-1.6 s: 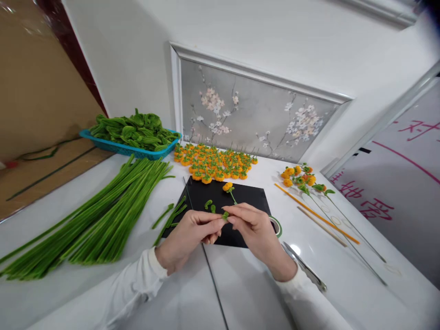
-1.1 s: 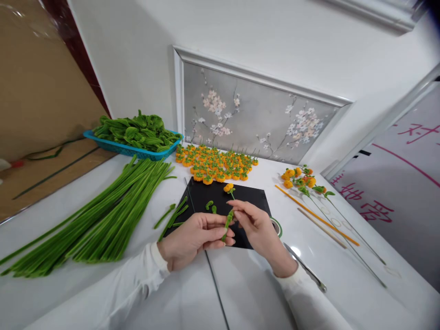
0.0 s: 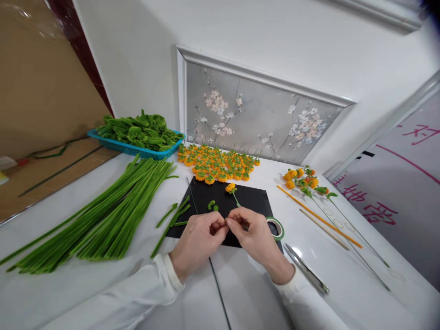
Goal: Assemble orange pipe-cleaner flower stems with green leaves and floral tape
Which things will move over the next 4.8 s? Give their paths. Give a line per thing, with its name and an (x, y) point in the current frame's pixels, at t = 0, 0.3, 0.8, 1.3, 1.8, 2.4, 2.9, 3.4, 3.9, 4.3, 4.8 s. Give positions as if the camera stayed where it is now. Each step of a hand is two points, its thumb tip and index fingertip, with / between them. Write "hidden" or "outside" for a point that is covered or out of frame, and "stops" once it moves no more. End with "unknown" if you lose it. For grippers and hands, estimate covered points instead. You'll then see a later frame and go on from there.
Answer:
short folded green pipe-cleaner leaf: (228, 221) (227, 220) (231, 216) (229, 217) (227, 217) (230, 206) (230, 204) (228, 203) (232, 208) (235, 220) (236, 227)
short twisted green pipe-cleaner leaf: (232, 217) (232, 216) (232, 215) hidden hidden (232, 206) (232, 207) (233, 207) (238, 208) (248, 201) (236, 206)
left hand: (226, 226)/(224, 236) (232, 222)/(227, 234) (233, 217)/(227, 231) (234, 225)/(223, 237) (223, 219)/(224, 231) (229, 211)/(224, 219) (228, 203)/(221, 212) (226, 204)/(219, 212) (229, 212)/(223, 221) (233, 217)/(228, 228) (236, 211)/(238, 207)
right hand: (230, 220)/(228, 224) (234, 217)/(226, 217) (236, 215)/(231, 211) (239, 222)/(223, 225) (233, 213)/(231, 221) (239, 209)/(231, 212) (242, 210)/(236, 212) (247, 209)/(238, 209) (251, 207)/(242, 206) (263, 200)/(256, 201) (251, 204)/(246, 206)

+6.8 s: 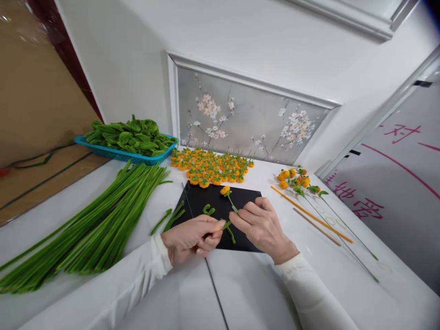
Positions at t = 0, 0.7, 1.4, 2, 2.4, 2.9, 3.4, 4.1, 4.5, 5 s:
short twisted green pipe-cleaner leaf: (228, 224) (229, 216) (224, 222) (228, 210) (225, 213) hidden hidden hidden hidden hidden
green pipe-cleaner leaf with stalk: (162, 221) (162, 221) (162, 221) (175, 206) (190, 212) (217, 224) (231, 213) (220, 216) stops
long green pipe cleaner: (172, 218) (172, 218) (172, 218) (172, 218) (215, 217) (223, 250) stops
left hand: (230, 218)/(213, 235) (225, 217)/(216, 230) (229, 216)/(210, 231) (171, 210)/(173, 212) (206, 200)/(203, 197) (220, 215)/(221, 205) (229, 219)/(229, 205) (225, 219)/(228, 203) (225, 216)/(226, 210) (224, 218)/(226, 208)
right hand: (239, 216)/(232, 216) (237, 213)/(227, 207) (234, 217)/(229, 217) (236, 214)/(239, 219) (232, 213)/(232, 207) (219, 223)/(213, 226) (234, 218)/(230, 211) (239, 214)/(232, 213) (240, 216)/(234, 213) (240, 218)/(235, 215)

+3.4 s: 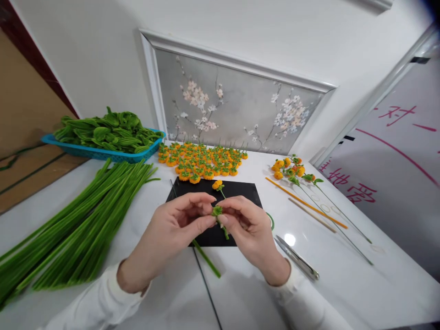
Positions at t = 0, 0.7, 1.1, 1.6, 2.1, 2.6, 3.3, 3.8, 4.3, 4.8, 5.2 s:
green pipe-cleaner leaf with stalk: (217, 213) (205, 216) (206, 213) (206, 214) (206, 215) (207, 217) (216, 215) (215, 215) (211, 232) (211, 227) (212, 227)
left hand: (216, 219)/(216, 203) (212, 219)/(214, 201) (211, 216)/(213, 209) (210, 218)/(212, 207) (209, 218)/(214, 207) (213, 220)/(217, 211) (214, 220)/(217, 221) (219, 222)/(224, 233) (219, 221)/(220, 237) (216, 220)/(211, 241) (215, 220)/(216, 243)
right hand: (222, 217)/(217, 210) (228, 212)/(220, 211) (229, 214)/(222, 212) (228, 216)/(222, 214) (232, 216)/(223, 216) (230, 220)/(223, 222) (230, 218)/(221, 219) (228, 216)/(219, 217) (229, 213)/(221, 219) (229, 216)/(214, 208) (227, 217)/(214, 213)

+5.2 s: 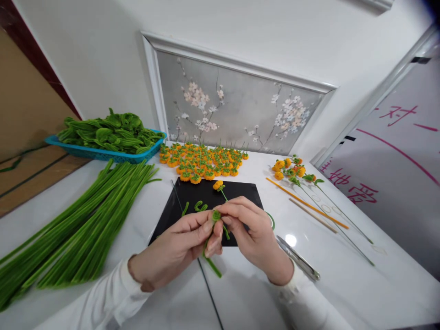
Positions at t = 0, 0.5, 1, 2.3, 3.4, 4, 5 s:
short folded green pipe-cleaner leaf: (227, 233) (227, 233) (227, 233) (227, 233) (217, 223) (225, 217) (229, 214)
green pipe-cleaner leaf with stalk: (212, 226) (212, 225) (216, 223) (200, 200) (206, 211) (205, 208) (210, 226)
left hand: (216, 220)/(217, 242) (218, 224)/(220, 236) (218, 226)/(226, 229) (206, 204)/(206, 207) (213, 216)/(209, 213) (210, 210)/(209, 209) (215, 214)/(215, 211)
right hand: (228, 217)/(215, 212) (229, 218)/(217, 214) (226, 223)/(217, 219) (225, 212)/(223, 217) (220, 221)/(221, 224) (224, 208)/(226, 210) (232, 202)/(233, 204)

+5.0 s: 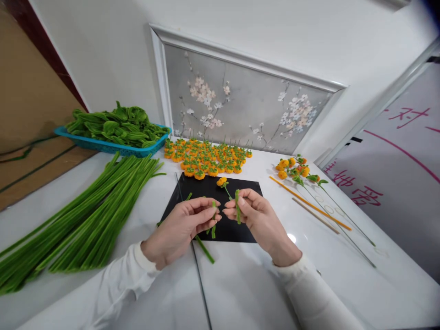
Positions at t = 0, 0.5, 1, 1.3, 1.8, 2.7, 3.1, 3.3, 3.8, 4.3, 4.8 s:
short folded green pipe-cleaner leaf: (238, 207) (234, 207) (216, 209) (219, 207) (221, 213) (227, 210) (224, 208) (226, 209) (229, 215) (228, 216) (228, 219)
green pipe-cleaner leaf with stalk: (214, 220) (216, 221) (213, 224) (212, 223) (213, 227) (214, 235) (216, 230) (215, 233) (217, 236) stops
left hand: (219, 209)/(219, 206) (221, 210)/(217, 213) (221, 214)/(223, 216) (223, 213)/(223, 212) (224, 214)/(224, 222) (229, 224)/(227, 228) (227, 218)/(228, 221) (226, 217)/(228, 224) (229, 224)/(225, 237) (228, 228)/(223, 238) (231, 230)/(227, 243)
right hand: (237, 198)/(237, 200) (241, 198)/(238, 189) (230, 211)/(222, 209) (236, 209)/(222, 205) (232, 213)/(222, 212) (237, 215)/(225, 216) (233, 216)/(228, 220) (234, 215)/(226, 218) (236, 212)/(224, 218) (233, 215)/(222, 219) (230, 220)/(224, 224)

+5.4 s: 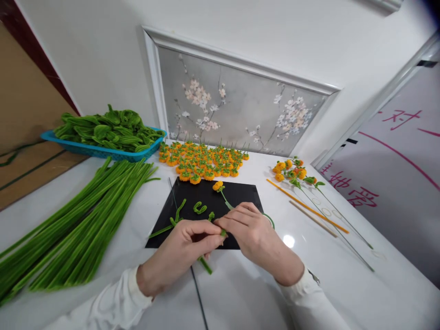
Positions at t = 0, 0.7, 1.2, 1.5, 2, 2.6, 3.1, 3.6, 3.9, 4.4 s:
short folded green pipe-cleaner leaf: (223, 234) (214, 221) (219, 229) (222, 234) (221, 231) (215, 227) (217, 229) (218, 232) (220, 224) (212, 223)
green pipe-cleaner leaf with stalk: (219, 238) (212, 221) (216, 230) (218, 236) (219, 232) (214, 229) (207, 242) (204, 246) (206, 239) (210, 223)
left hand: (223, 237)/(217, 255) (210, 223)/(213, 230) (216, 235)/(210, 253) (217, 238)/(219, 251) (217, 233)/(221, 241) (215, 229)/(218, 230) (220, 233)/(223, 242) (218, 232)/(226, 243) (219, 230)/(221, 240) (209, 226)/(207, 243)
right hand: (227, 226)/(215, 225) (224, 232)/(220, 236) (223, 226)/(217, 234) (224, 226)/(226, 234) (225, 241)/(223, 240) (224, 224)/(214, 228) (225, 225)/(214, 229) (225, 226)/(214, 233) (226, 224)/(215, 221) (227, 224)/(215, 231)

